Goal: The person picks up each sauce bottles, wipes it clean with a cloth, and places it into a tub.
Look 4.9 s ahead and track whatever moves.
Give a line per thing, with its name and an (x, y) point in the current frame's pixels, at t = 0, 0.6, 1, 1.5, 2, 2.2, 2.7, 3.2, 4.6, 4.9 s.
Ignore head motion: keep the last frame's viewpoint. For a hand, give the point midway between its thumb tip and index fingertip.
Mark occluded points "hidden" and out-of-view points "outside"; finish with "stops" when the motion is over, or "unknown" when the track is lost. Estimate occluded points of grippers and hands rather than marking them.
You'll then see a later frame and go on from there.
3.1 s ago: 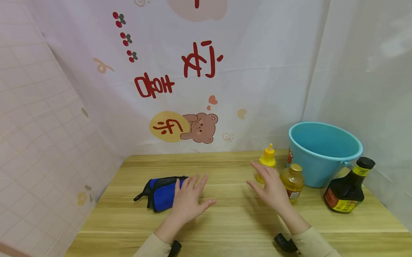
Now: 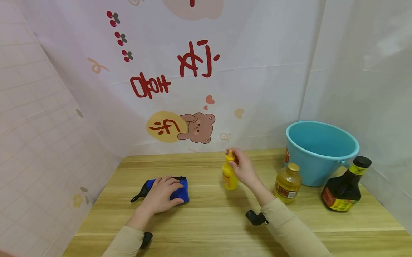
yellow squeeze bottle: (230, 173) (220, 172) (219, 172) (221, 173) stops
blue cloth with black trim: (165, 192) (165, 193) (165, 193) (165, 192) (166, 190) (175, 185) (192, 174) (204, 170) (201, 183) (197, 186)
left hand: (183, 195) (182, 198) (181, 198) (180, 195) (181, 189) (186, 182) (198, 170) (213, 168) (211, 182) (211, 186)
right hand: (228, 157) (218, 157) (218, 157) (221, 158) stops

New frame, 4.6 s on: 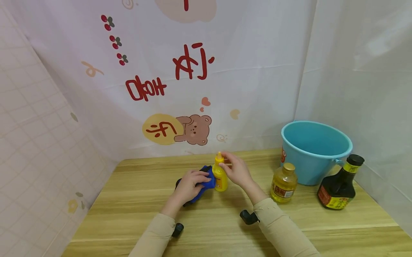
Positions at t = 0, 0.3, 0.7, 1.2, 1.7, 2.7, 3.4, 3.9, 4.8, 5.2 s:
blue cloth with black trim: (198, 184) (195, 187) (195, 187) (192, 182) (201, 172) (199, 178) (197, 184) (194, 189) (191, 190) (190, 190)
left hand: (208, 184) (208, 187) (211, 192) (204, 182) (210, 170) (209, 177) (209, 184) (210, 189) (207, 191) (204, 191)

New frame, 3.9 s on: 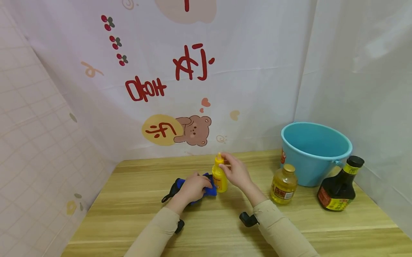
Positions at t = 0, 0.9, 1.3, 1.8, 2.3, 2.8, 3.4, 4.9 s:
blue cloth with black trim: (194, 190) (191, 191) (189, 191) (193, 187) (198, 181) (202, 176) (203, 179) (196, 178)
left hand: (210, 190) (207, 192) (204, 192) (206, 186) (209, 180) (213, 175) (214, 177) (208, 176)

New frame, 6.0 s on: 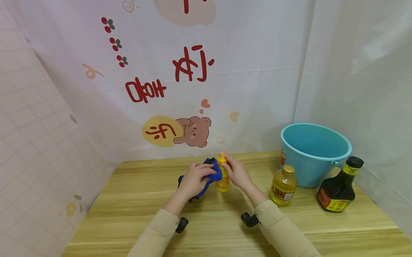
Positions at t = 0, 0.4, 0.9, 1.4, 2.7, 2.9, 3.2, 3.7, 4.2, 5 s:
blue cloth with black trim: (203, 178) (202, 181) (199, 191) (197, 193) (201, 171) (205, 172) (205, 174) (204, 180) (202, 185) (198, 190)
left hand: (214, 176) (213, 179) (214, 191) (210, 193) (211, 169) (215, 170) (217, 172) (215, 177) (214, 184) (212, 188)

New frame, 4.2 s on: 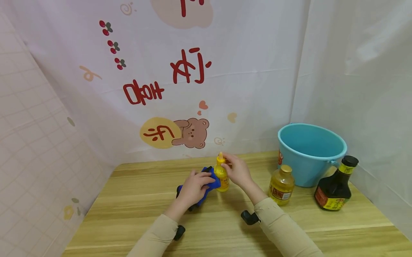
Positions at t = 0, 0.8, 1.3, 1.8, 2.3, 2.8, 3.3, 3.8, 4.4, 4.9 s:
blue cloth with black trim: (201, 186) (197, 191) (199, 168) (205, 171) (203, 177) (197, 190) (197, 191) (196, 188) (197, 179) (199, 173)
left hand: (213, 184) (211, 189) (209, 165) (214, 167) (213, 175) (211, 189) (211, 192) (209, 188) (207, 176) (208, 169)

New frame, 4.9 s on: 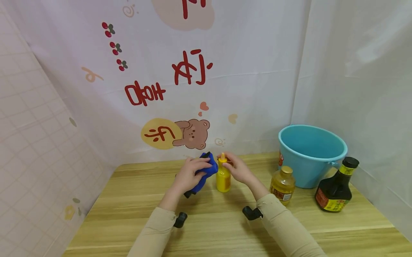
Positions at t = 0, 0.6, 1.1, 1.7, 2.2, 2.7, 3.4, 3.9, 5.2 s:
blue cloth with black trim: (200, 173) (205, 176) (205, 180) (200, 190) (199, 193) (199, 175) (205, 177) (205, 180) (201, 190)
left hand: (209, 170) (215, 174) (214, 177) (213, 189) (213, 193) (209, 171) (216, 174) (215, 177) (213, 187)

